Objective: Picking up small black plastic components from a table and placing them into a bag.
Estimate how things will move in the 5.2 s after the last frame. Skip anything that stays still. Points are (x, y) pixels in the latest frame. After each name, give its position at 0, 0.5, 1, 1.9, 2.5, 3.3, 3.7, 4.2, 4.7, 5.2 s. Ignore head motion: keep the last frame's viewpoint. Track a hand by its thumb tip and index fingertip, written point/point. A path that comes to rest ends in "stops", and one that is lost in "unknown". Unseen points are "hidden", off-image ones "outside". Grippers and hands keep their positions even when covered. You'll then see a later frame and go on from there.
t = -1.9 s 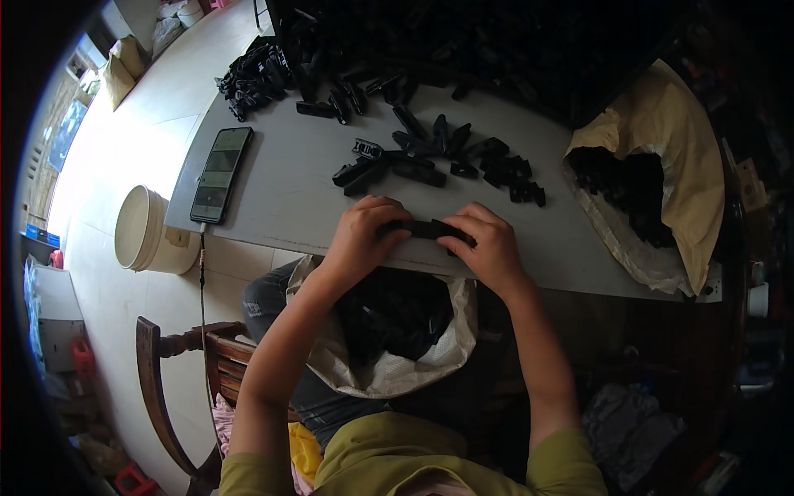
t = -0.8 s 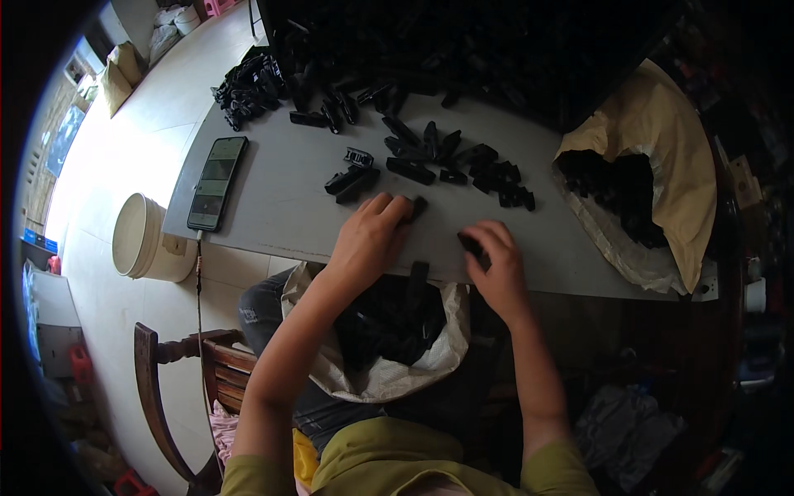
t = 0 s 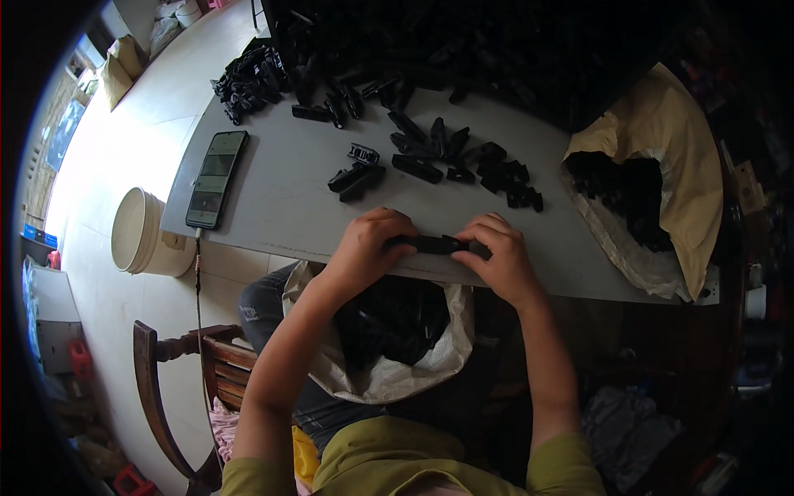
long black plastic shell: (422, 244) (424, 264) (424, 264) (424, 264) (424, 264) hidden hidden hidden hidden hidden
long black plastic shell: (361, 185) (373, 178) (410, 218) (428, 246) (428, 246) hidden hidden hidden hidden hidden
long black plastic shell: (417, 169) (417, 169) (417, 169) (428, 183) (423, 212) hidden hidden hidden hidden hidden
long black plastic shell: (347, 177) (347, 177) (347, 177) (347, 177) (347, 177) (402, 188) (420, 205) (432, 230) (433, 246) (428, 256)
long black plastic shell: (413, 148) (413, 148) (413, 148) (413, 148) (413, 148) (413, 148) (413, 148) (413, 148) (413, 148) (421, 186)
small black plastic insert: (460, 175) (461, 177) (472, 212) hidden hidden hidden hidden hidden hidden hidden
small black plastic insert: hidden hidden hidden hidden hidden (506, 198) (502, 216) (469, 244) hidden hidden
small black plastic insert: hidden hidden hidden hidden hidden (479, 184) (479, 184) (479, 184) (479, 184) (484, 215)
left hand: (407, 251)/(411, 233) (369, 194)/(364, 176) (417, 229)/(417, 208) (412, 188)/(420, 174) (410, 223)/(414, 205) (394, 210)/(399, 193) (418, 230)/(427, 208) (421, 237)/(432, 219) (416, 224)/(425, 204) (424, 197)/(426, 173)
right hand: (459, 257)/(462, 239) (462, 187)/(465, 168) (457, 221)/(453, 197) (466, 181)/(456, 159) (448, 230)/(451, 205) (503, 206)/(512, 194) (490, 222)/(497, 207) (455, 249)/(462, 227) (450, 230)/(459, 211) (472, 217)/(480, 198)

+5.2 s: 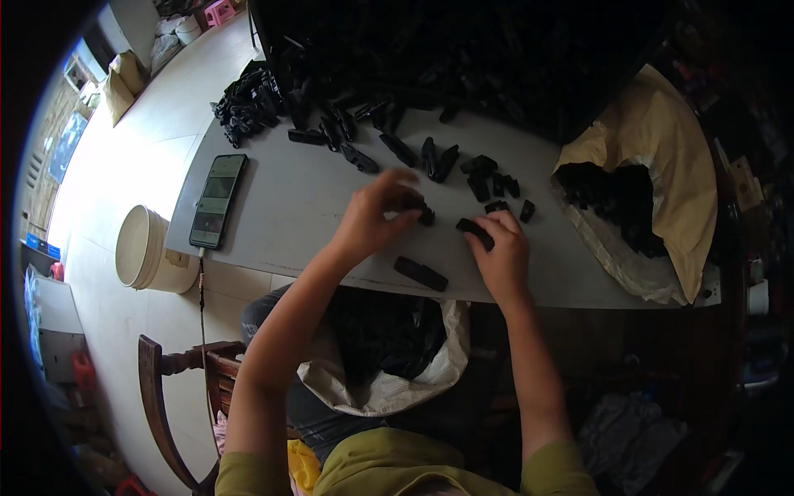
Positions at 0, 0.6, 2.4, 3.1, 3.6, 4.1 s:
long black plastic shell: (413, 206) (415, 233) hidden hidden hidden hidden
long black plastic shell: (398, 149) (398, 149) (404, 153) (435, 212) (428, 252) (428, 252)
long black plastic shell: (428, 156) (428, 156) (428, 156) (428, 156) (430, 169) (418, 209)
small black plastic insert: (475, 232) (455, 244) hidden hidden hidden hidden
small black plastic insert: (527, 211) (527, 211) (523, 209) (465, 226) hidden hidden
small black plastic insert: hidden hidden (511, 187) (511, 187) (522, 185) (457, 212)
left hand: (417, 216)/(418, 193) (411, 241)/(419, 224) (390, 159)/(402, 138) (427, 221)/(435, 205) (416, 176)/(432, 157) (413, 219)/(420, 200)
right hand: (465, 234)/(472, 215) (442, 249)/(445, 230) (515, 213)/(529, 199) (451, 230)/(455, 214) (519, 187)/(522, 170) (441, 220)/(441, 194)

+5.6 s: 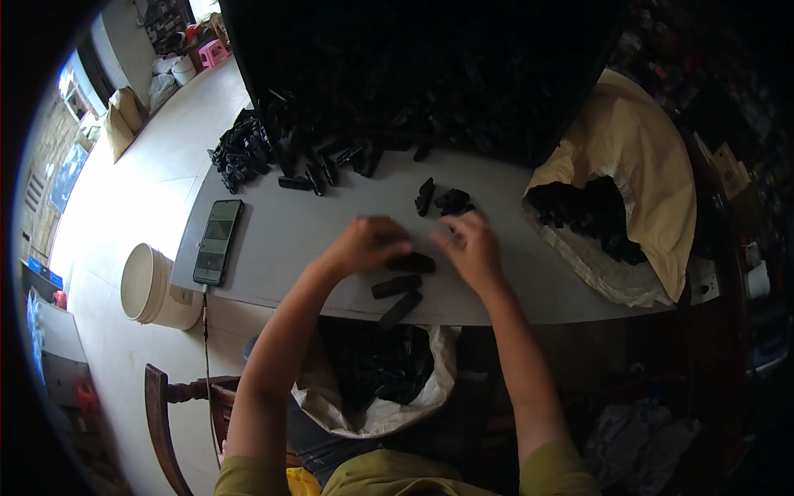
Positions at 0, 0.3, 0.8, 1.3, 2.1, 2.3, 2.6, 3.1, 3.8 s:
long black plastic shell: (424, 196) (424, 196) (416, 232) (406, 232) (403, 239) (407, 241) (409, 242) hidden hidden
small black plastic insert: hidden (460, 221) (464, 216) (450, 245) (442, 251) (452, 254) (452, 254) hidden hidden
left hand: (403, 247)/(406, 232) (418, 209)/(414, 197) (399, 238)/(408, 222) (396, 241)/(403, 225) (403, 249)/(411, 233) (406, 249)/(413, 234) (406, 250)/(414, 235) (350, 241)/(352, 215) (399, 197)/(393, 162)
right hand: (431, 239)/(438, 223) (450, 224)/(460, 212) (453, 223)/(463, 207) (438, 252)/(436, 232) (435, 257)/(432, 237) (440, 259)/(439, 240) (442, 260)/(440, 243) (419, 316)/(416, 294) (410, 200)/(417, 167)

